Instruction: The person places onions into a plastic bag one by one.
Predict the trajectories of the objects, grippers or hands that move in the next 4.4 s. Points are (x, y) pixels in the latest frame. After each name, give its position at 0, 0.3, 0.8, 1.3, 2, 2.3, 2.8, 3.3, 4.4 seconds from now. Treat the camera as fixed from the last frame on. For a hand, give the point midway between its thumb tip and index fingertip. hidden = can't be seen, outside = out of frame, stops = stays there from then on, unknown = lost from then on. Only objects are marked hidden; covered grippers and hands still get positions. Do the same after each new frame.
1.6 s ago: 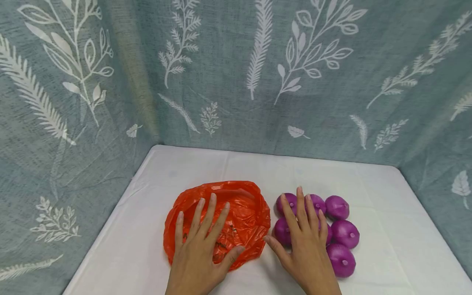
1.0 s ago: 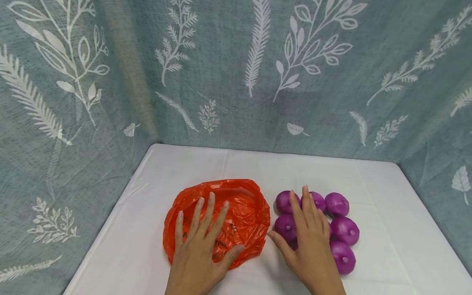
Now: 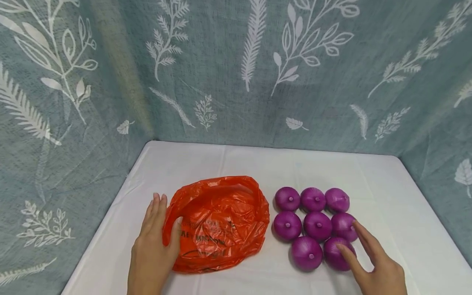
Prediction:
purple onion: (339, 254) (339, 254) (339, 254) (342, 254) (329, 232) (312, 216) (274, 199) (238, 196) (211, 212)
left hand: (162, 207) (160, 208) (158, 211) (160, 213) stops
right hand: (329, 232) (328, 244) (324, 250) (326, 255) (314, 229) (297, 213) (262, 196) (225, 194) (197, 209)

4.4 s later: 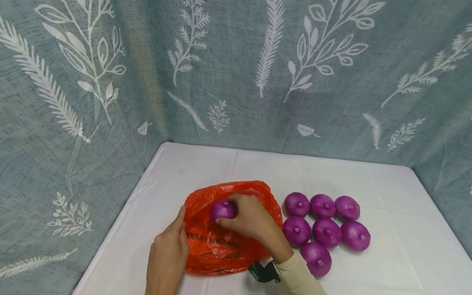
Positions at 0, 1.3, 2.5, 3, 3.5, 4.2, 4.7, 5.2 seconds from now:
purple onion: (223, 211) (211, 208) stops
right hand: (208, 209) (195, 206) (241, 193) (305, 192) (345, 204) (348, 224) (343, 229) (341, 231)

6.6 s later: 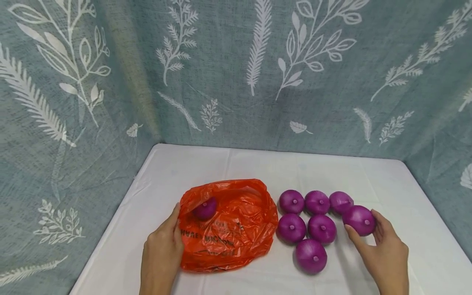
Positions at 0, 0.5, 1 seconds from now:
purple onion: (359, 220) (351, 204) (330, 194)
right hand: (343, 216) (335, 200) (314, 191)

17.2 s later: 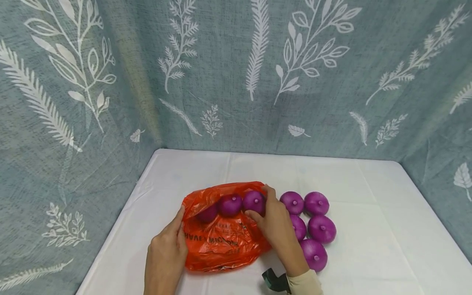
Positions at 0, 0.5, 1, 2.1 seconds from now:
right hand: (242, 197) (254, 193) (276, 200) (298, 240)

